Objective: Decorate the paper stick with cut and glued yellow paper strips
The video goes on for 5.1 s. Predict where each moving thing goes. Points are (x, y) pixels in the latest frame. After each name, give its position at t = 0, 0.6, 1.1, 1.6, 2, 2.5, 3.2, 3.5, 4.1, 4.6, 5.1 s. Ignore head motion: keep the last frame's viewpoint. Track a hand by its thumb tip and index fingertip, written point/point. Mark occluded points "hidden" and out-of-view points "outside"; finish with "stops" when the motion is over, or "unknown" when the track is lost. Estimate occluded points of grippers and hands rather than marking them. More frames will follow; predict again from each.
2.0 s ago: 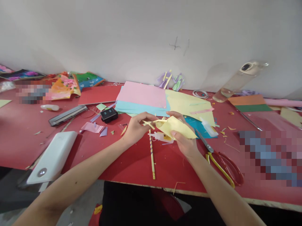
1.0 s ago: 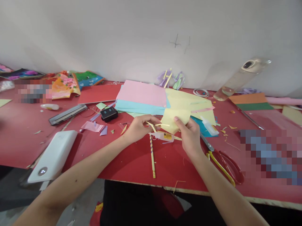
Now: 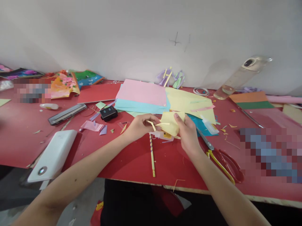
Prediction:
pale yellow paper piece: (171, 122) (168, 113) (170, 114) (170, 114) (170, 113) (168, 115) (168, 115) (165, 114) (164, 115) (164, 114) (165, 117)
thin yellow paper strips: (154, 125) (151, 118) (152, 120) (152, 120) (152, 120) (151, 119) (151, 116) (151, 116) (151, 116) stops
left hand: (162, 128)/(160, 124) (157, 121)/(153, 117) (159, 124)/(155, 121) (159, 123)/(155, 120) (158, 122)/(154, 120) (158, 122)/(155, 118) (157, 119)/(154, 116) (155, 118)/(153, 115) (156, 119)/(154, 115) (157, 121)/(154, 119) (158, 121)/(155, 119)
right hand: (175, 115)/(175, 114) (169, 118)/(188, 103) (168, 120)/(166, 118) (168, 120)/(167, 119) (169, 120)/(168, 118) (165, 122)/(166, 117) (164, 122)/(171, 109) (165, 121)/(171, 110) (167, 120)/(171, 111) (167, 120)/(171, 112) (165, 123)/(167, 114)

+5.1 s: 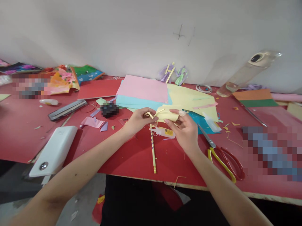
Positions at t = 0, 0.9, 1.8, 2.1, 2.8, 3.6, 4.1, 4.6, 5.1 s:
pale yellow paper piece: (167, 114) (167, 115) (168, 111) (168, 114) (168, 110) (167, 111) (168, 110) (169, 108) (170, 111)
left hand: (159, 118)/(157, 116) (161, 120)/(159, 122) (160, 121)/(157, 122) (160, 121)/(158, 117) (160, 120)/(158, 115) (159, 118)/(157, 114) (160, 120)/(159, 117) (160, 120)/(159, 117) (160, 119)/(158, 114)
right hand: (167, 120)/(169, 111) (165, 121)/(170, 109) (166, 120)/(174, 108) (166, 120)/(173, 108) (167, 119)/(176, 105) (168, 118)/(172, 108) (165, 120)/(170, 112) stops

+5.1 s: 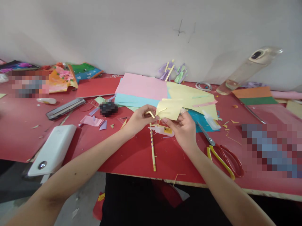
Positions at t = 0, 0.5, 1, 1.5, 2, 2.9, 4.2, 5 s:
pale yellow paper piece: (169, 109) (173, 101) (170, 114) (170, 113) (172, 115) (168, 111) (169, 116) (170, 120)
thin yellow paper strips: (154, 114) (158, 114) (157, 115) (154, 120) (155, 122) (154, 120) (151, 110) (148, 112)
left hand: (160, 117)/(157, 112) (159, 118)/(162, 100) (157, 119)/(163, 112) (161, 120)/(163, 117) (162, 123)/(167, 118) (161, 120)/(163, 117) (160, 115)/(158, 114) (158, 112)/(155, 112)
right hand: (164, 119)/(170, 110) (168, 115)/(175, 103) (168, 116)/(172, 107) (167, 119)/(172, 107) (169, 121)/(174, 113) (167, 118)/(169, 107) (177, 114)/(171, 110) (180, 114)/(176, 112)

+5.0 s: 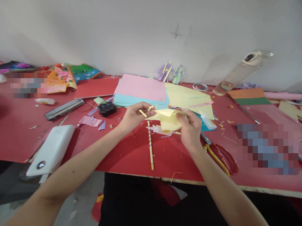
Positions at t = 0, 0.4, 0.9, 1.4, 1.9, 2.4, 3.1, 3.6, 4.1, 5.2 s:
pale yellow paper piece: (168, 119) (163, 120) (164, 135) (164, 138) (165, 138) (162, 135) (163, 105) (168, 103) (183, 94) (157, 138)
thin yellow paper strips: (146, 112) (143, 106) (150, 114) (153, 115) (154, 116) (150, 112) (149, 116) (151, 117) (141, 105) (133, 103)
left hand: (155, 112)/(153, 112) (151, 108)/(150, 109) (157, 118)/(156, 117) (156, 118)/(160, 114) (156, 121)/(160, 114) (155, 117)/(157, 113) (156, 119)/(160, 117) (155, 119)/(159, 117) (144, 108)/(142, 96) (157, 119)/(158, 120)
right hand: (177, 114)/(174, 112) (167, 119)/(164, 111) (162, 119)/(160, 118) (162, 118)/(160, 118) (163, 118)/(161, 117) (170, 123)/(161, 115) (164, 117)/(165, 118) (166, 115)/(166, 116) (177, 110)/(180, 115) (161, 122)/(160, 121)

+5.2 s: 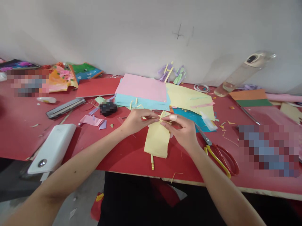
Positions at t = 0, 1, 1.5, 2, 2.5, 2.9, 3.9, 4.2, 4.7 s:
pale yellow paper piece: (158, 138) (158, 143) (156, 146) (156, 146) (156, 146) (155, 147) (158, 147) (157, 151) (158, 153)
left hand: (158, 120)/(159, 120) (157, 123)/(157, 124) (158, 125)/(159, 125) (158, 125)/(158, 125) (158, 124)/(155, 126) (159, 125)/(158, 126) (159, 126)/(158, 127) (160, 128)/(158, 129) (161, 128)/(159, 130)
right hand: (162, 123)/(161, 121) (163, 125)/(159, 124) (163, 126)/(160, 125) (165, 126)/(160, 124) (165, 126)/(161, 125) (164, 127)/(161, 127) (163, 127)/(163, 128) (162, 129)/(163, 130) (163, 130)/(163, 130)

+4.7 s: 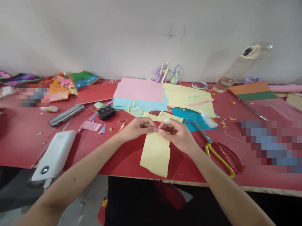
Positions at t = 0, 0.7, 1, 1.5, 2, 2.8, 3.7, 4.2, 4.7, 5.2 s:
pale yellow paper piece: (156, 154) (156, 149) (155, 149) (158, 147) (157, 147) (157, 146) (159, 147) (155, 144) stops
left hand: (157, 129)/(156, 131) (157, 126)/(155, 127) (158, 125)/(155, 127) (158, 124)/(157, 126) (158, 124)/(157, 126) (157, 123)/(157, 125) (157, 125)/(157, 125) (156, 122)/(155, 125) (156, 121)/(155, 125) (157, 124)/(156, 126)
right hand: (159, 130)/(160, 131) (159, 129)/(158, 128) (160, 127)/(159, 128) (161, 126)/(161, 127) (161, 126)/(161, 127) (161, 126)/(160, 126) (163, 125)/(163, 127) (160, 125)/(161, 125) stops

